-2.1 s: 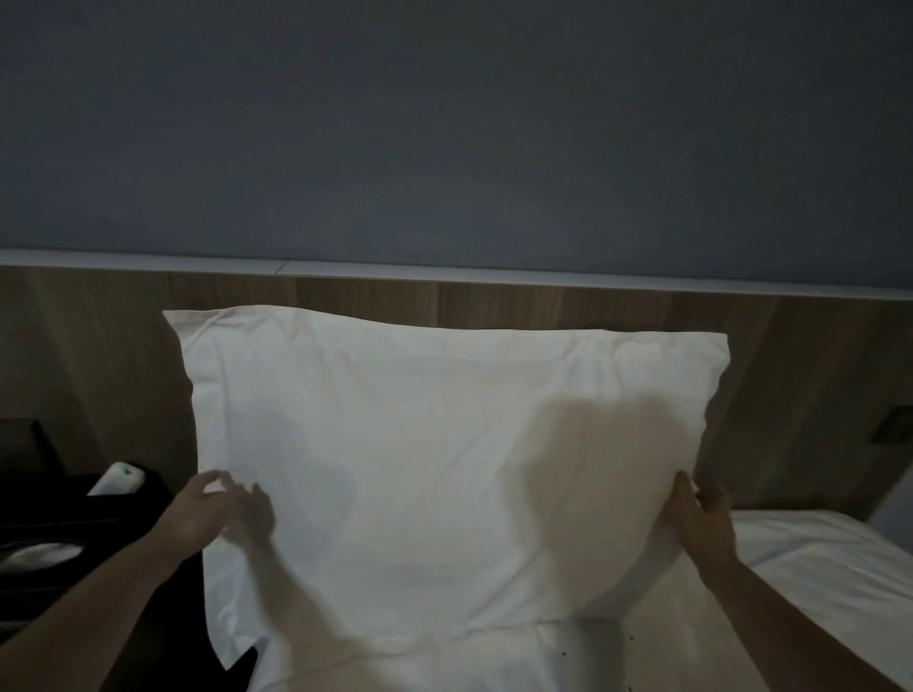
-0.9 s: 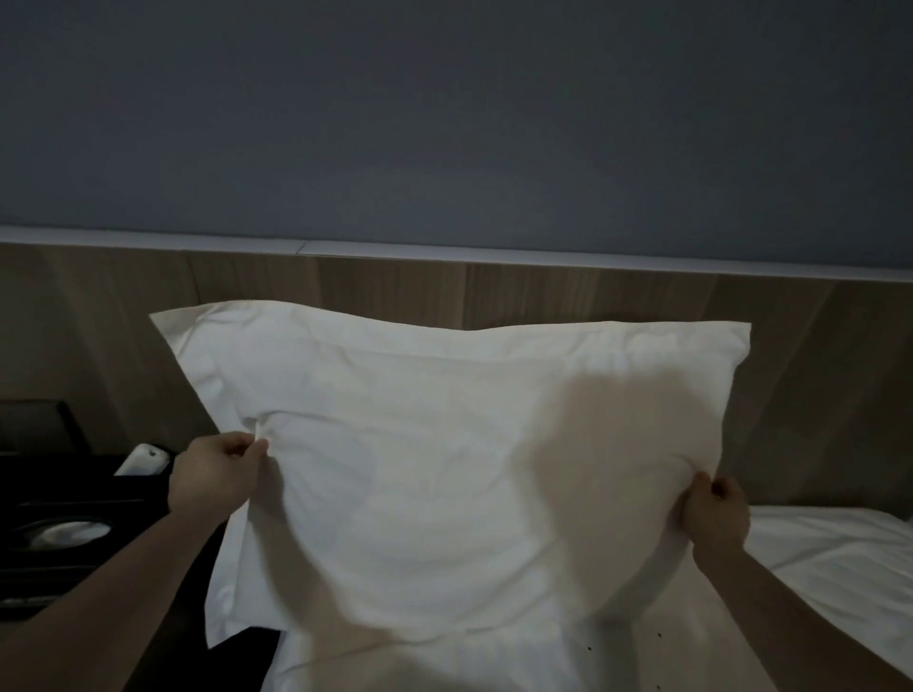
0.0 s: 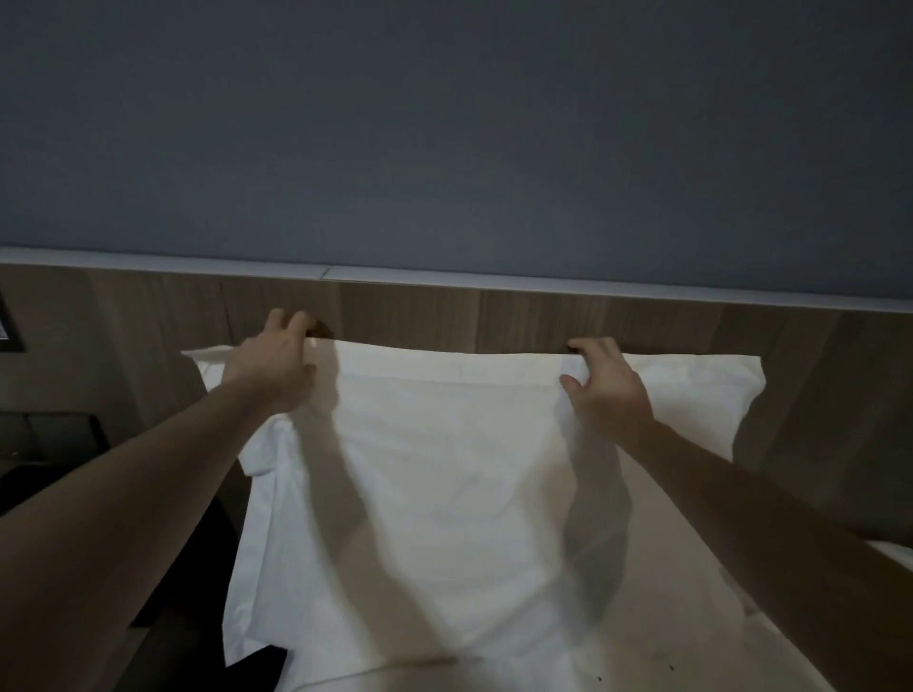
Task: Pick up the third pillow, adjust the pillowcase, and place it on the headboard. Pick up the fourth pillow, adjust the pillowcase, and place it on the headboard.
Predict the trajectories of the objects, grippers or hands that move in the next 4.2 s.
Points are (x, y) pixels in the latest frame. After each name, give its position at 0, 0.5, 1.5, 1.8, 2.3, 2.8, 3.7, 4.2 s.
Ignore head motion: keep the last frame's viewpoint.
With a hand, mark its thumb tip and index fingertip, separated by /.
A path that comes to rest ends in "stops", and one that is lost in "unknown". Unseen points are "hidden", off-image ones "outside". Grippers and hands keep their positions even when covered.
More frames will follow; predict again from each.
white pillow: (478, 502) (477, 485) (481, 500) (477, 501) (437, 464) stops
left hand: (308, 365)/(307, 332) (302, 316)/(301, 314) (309, 579)/(359, 491) (294, 646)/(318, 553) outside outside unknown
right hand: (566, 378)/(569, 351) (579, 343)/(574, 344) (472, 501)/(477, 447) (499, 554)/(511, 489) outside outside unknown

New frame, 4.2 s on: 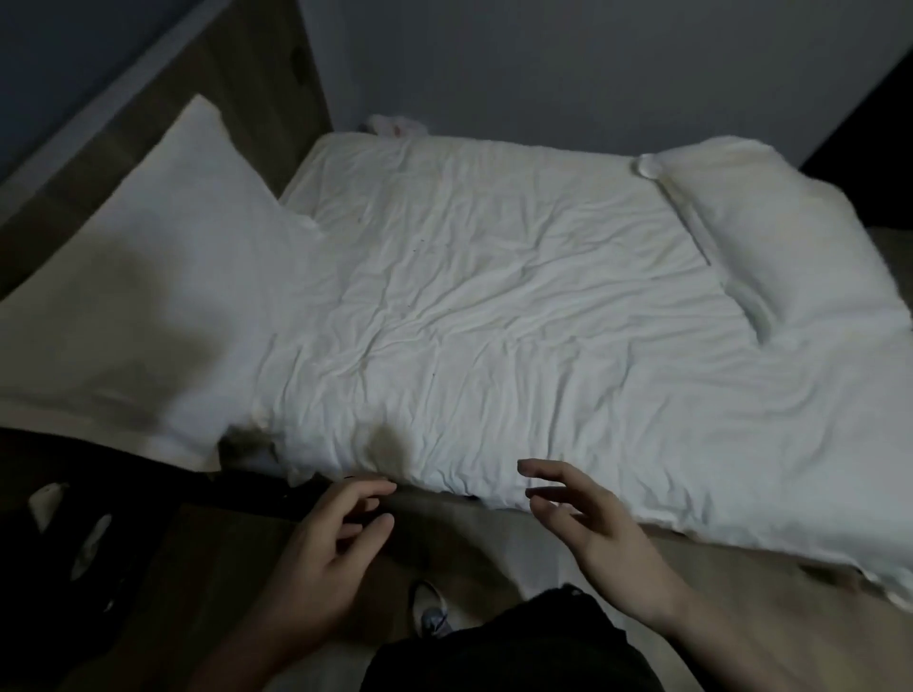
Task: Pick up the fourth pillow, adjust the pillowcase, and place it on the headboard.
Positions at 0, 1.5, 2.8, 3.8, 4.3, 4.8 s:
left hand: (385, 521)/(399, 494) outside outside outside outside outside
right hand: (533, 503)/(519, 471) outside outside outside outside outside

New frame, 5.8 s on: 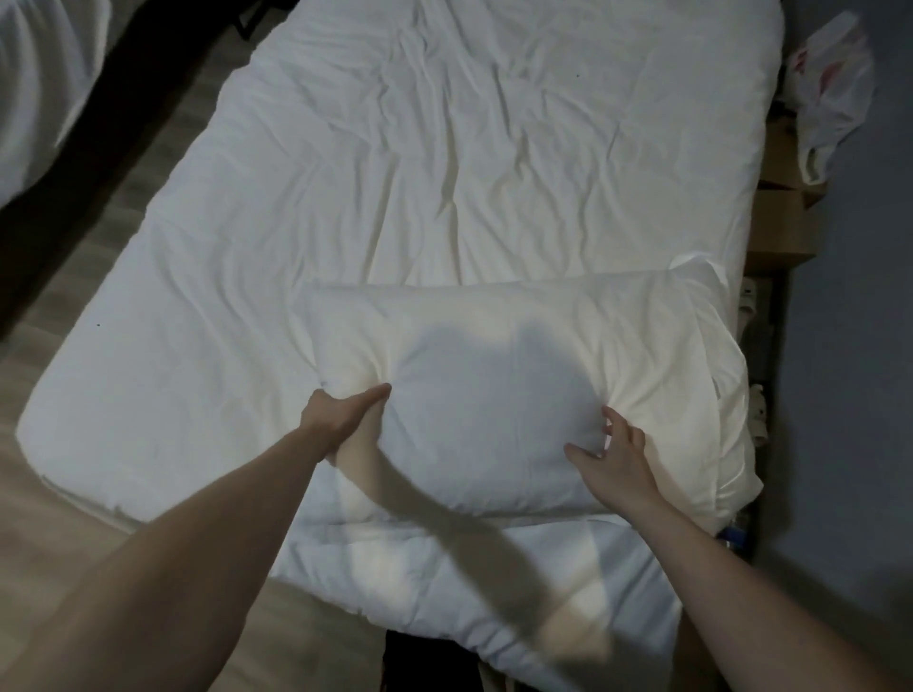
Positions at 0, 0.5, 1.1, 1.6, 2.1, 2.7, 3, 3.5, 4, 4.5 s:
white pillow: (521, 399) (519, 423) (636, 537) (714, 590) (723, 545) (718, 493) (729, 490) (797, 376) (895, 151) outside
left hand: (387, 385)/(342, 394) (449, 510)/(431, 487) outside/(677, 682) outside (663, 554)/(644, 533) (668, 476)/(674, 508) (662, 475)/(680, 515) (823, 325)/(831, 384) outside outside
right hand: (565, 447)/(601, 411) (658, 357)/(698, 299) (741, 457)/(741, 430) (805, 647)/(893, 660) (798, 588)/(818, 558) (856, 396)/outside outside outside outside outside

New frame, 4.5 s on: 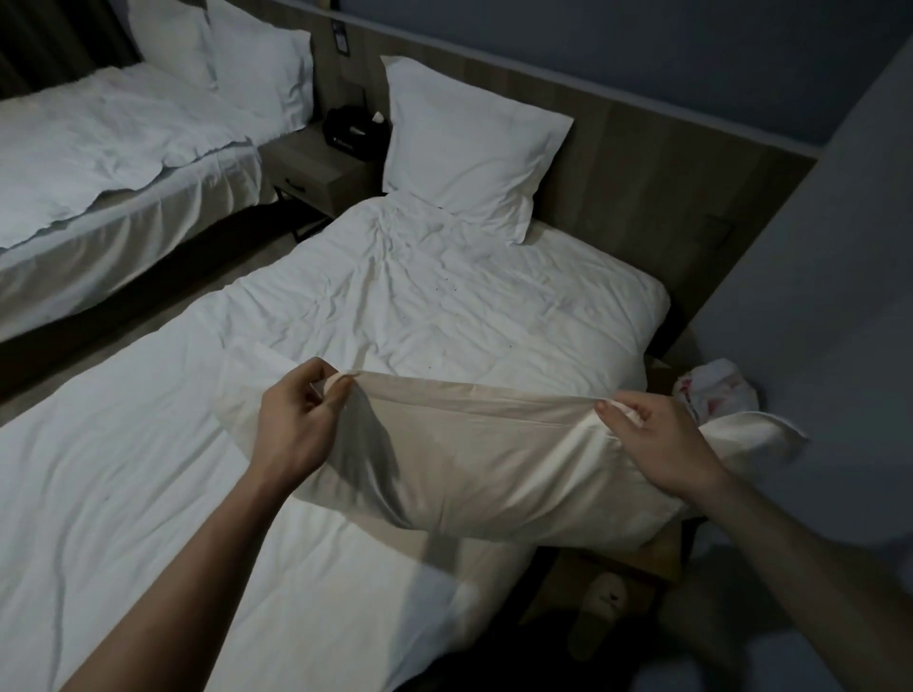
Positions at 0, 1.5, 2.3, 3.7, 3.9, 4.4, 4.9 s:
white pillow: (485, 459) (644, 208) (660, 189) (670, 199) stops
left hand: (351, 368)/(343, 392) (576, 151)/(570, 156) (617, 129)/(612, 135) (634, 126)/(629, 129) (633, 128)/(628, 132) (644, 131)/(635, 135) (637, 165)/(640, 145)
right hand: (599, 399)/(622, 433) (704, 193)/(715, 207) (719, 173)/(732, 180) (765, 192)/(763, 197) (769, 190)/(764, 196) (776, 184)/(768, 188) (734, 189)/(737, 186)

